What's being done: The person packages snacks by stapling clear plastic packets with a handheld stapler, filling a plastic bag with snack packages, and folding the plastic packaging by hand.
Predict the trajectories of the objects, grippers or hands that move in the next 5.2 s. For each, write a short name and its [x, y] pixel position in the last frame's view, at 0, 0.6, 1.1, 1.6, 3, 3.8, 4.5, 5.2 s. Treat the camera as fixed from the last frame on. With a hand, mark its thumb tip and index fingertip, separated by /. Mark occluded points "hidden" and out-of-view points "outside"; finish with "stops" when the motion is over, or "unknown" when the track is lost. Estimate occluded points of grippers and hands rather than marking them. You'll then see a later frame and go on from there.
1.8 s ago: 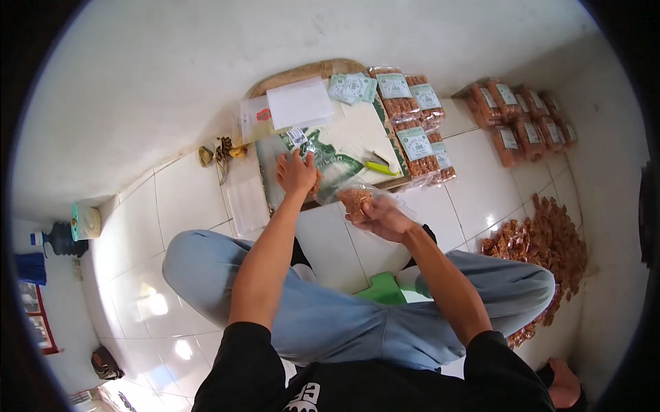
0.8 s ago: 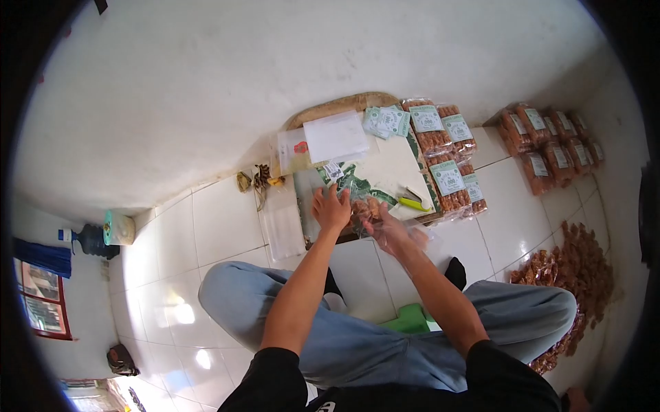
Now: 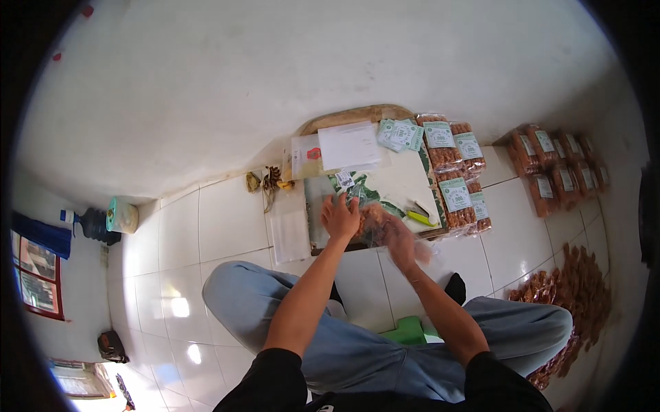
bunch of small snack packets: [374, 218] [373, 214] [373, 210] hidden [355, 216] [356, 213] [358, 213] [361, 206]
left hand: [356, 200]/[344, 195] [356, 198]/[341, 192] [372, 204]/[366, 185] [381, 211]/[374, 186] [343, 235]/[357, 189] [355, 233]/[358, 187] [349, 234]/[360, 190] [355, 199]/[335, 201]
right hand: [385, 224]/[386, 215] [380, 222]/[384, 210] [380, 212]/[376, 210] [373, 204]/[367, 201] [370, 228]/[369, 223] [361, 231]/[363, 229] [362, 233]/[359, 230] [367, 225]/[377, 205]

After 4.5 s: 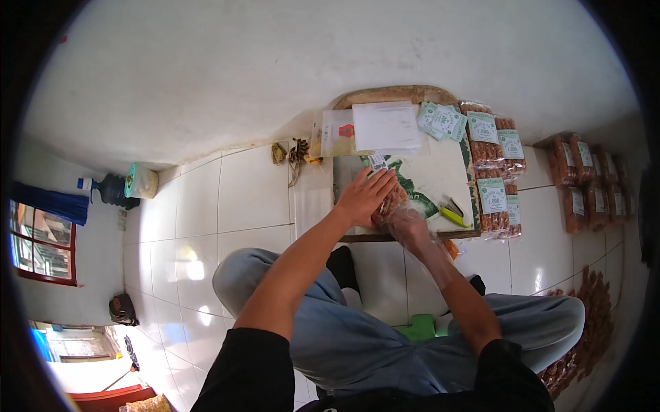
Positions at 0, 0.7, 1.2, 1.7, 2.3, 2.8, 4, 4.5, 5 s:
bunch of small snack packets: [389, 203] [393, 196] [398, 194] [394, 188] [394, 195] [392, 197] [393, 200] [399, 202] [401, 200]
left hand: [376, 224]/[395, 178] [388, 188]/[365, 186] [391, 191]/[380, 177] [394, 187]/[375, 165] [398, 233]/[384, 191] [396, 230]/[383, 189] [373, 210]/[364, 209] [376, 204]/[378, 206] [391, 206]/[375, 206]
right hand: [391, 225]/[388, 221] [398, 217]/[410, 196] [411, 203]/[404, 202] [404, 207]/[402, 200] [404, 209]/[403, 202] [404, 208]/[408, 192] [401, 218]/[403, 215] [390, 226]/[394, 222] [393, 222]/[396, 216]

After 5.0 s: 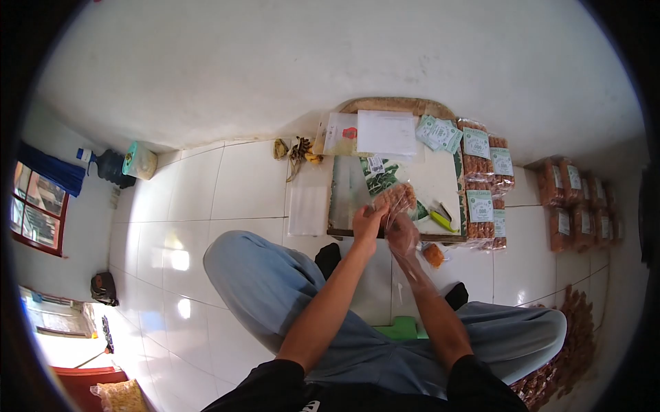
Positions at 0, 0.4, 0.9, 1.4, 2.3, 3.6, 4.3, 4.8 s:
bunch of small snack packets: [395, 200] [396, 202] [398, 202] [391, 196] [393, 198] [398, 200] [395, 196] [386, 186]
left hand: [384, 205]/[369, 205] [385, 197]/[383, 200] [390, 202]/[383, 203] [381, 193]/[379, 194] [386, 199]/[380, 206] [390, 198]/[383, 204] [392, 197]/[382, 204] [372, 172]/[372, 180]
right hand: [386, 219]/[389, 214] [389, 227]/[390, 221] [391, 227]/[390, 222] [391, 224]/[388, 217] [396, 222]/[396, 215] [408, 213]/[413, 202] [412, 207]/[412, 198] [410, 225]/[410, 208]

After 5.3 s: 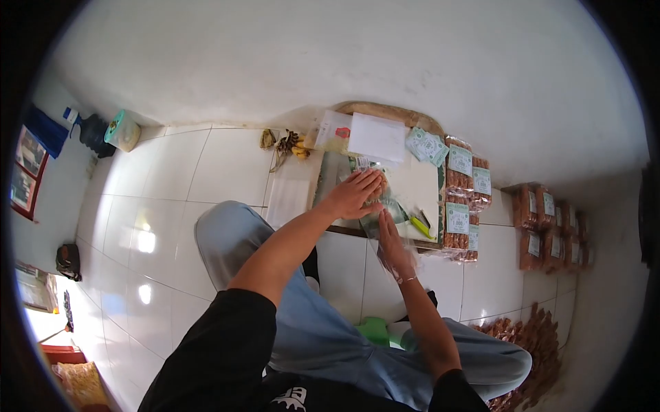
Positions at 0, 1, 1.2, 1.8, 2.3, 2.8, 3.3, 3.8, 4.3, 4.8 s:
bunch of small snack packets: [373, 185] [378, 184] [377, 183] [374, 185] [370, 184] [359, 182] [359, 186] [354, 191] [355, 182] [373, 181]
right hand: [380, 235]/[383, 212] [366, 206]/[374, 185] [372, 210]/[370, 195] [366, 221]/[365, 207] [364, 220]/[368, 204] [407, 255]/[412, 231] [430, 249]/[422, 244] [458, 223]/[448, 237] [503, 294]/[502, 301] [471, 324]/[494, 328]

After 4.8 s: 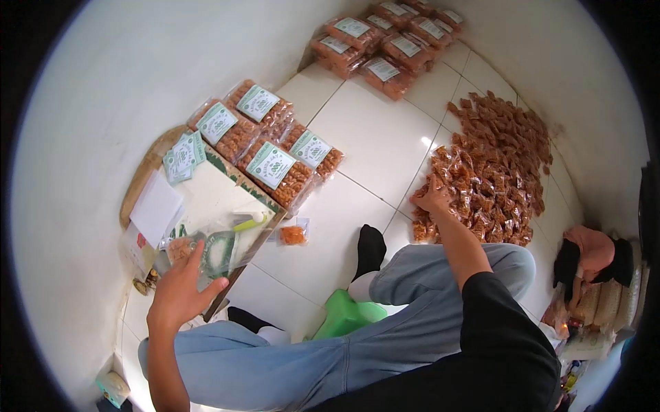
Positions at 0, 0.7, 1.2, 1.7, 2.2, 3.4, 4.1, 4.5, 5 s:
handful of small snack packets: hidden hidden hidden hidden [349, 215] [384, 182] [365, 200] [349, 207] [210, 238]
small cluster of loose snack packets: [428, 209] [380, 207] [379, 220] [380, 208] [384, 215] stops
left hand: [223, 283]/[197, 244] [212, 299]/[184, 256] [197, 321]/[169, 285] [195, 324]/[167, 290] [224, 347]/[197, 309] [210, 326]/[183, 289] [205, 324]/[179, 287] [203, 333]/[177, 300] [169, 290]/[186, 264]
right hand: [409, 199]/[435, 174] [378, 180]/[381, 175] [375, 187]/[380, 165] [335, 196]/[351, 190] [338, 222]/[346, 199] [376, 175]/[392, 174] [357, 192]/[372, 188] [335, 214]/[358, 194] [203, 269]/[196, 213]

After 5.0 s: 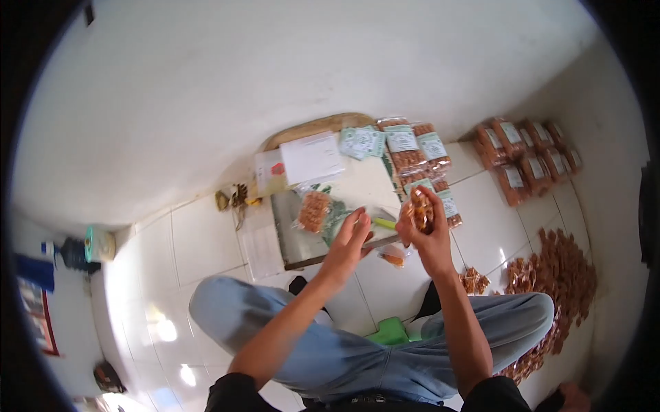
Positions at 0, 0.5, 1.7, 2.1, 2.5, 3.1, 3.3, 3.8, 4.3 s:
handful of small snack packets: [421, 210] [365, 253] [373, 254] [388, 261] [384, 278] [448, 241] [444, 241] [416, 259] [407, 260]
left hand: [368, 219]/[364, 214] [360, 242]/[366, 235] [344, 251]/[357, 234] [365, 262]/[379, 247] [389, 267]/[381, 254] [411, 256]/[395, 248] [418, 249]/[407, 238] [398, 256]/[395, 256] [390, 271]/[386, 271]
right hand: [401, 225]/[417, 189] [374, 239]/[370, 221] [377, 279]/[386, 238] [379, 287]/[399, 243] [385, 300]/[392, 260] [441, 252]/[457, 231] [437, 250]/[450, 229] [415, 273]/[420, 249] [403, 267]/[411, 253]

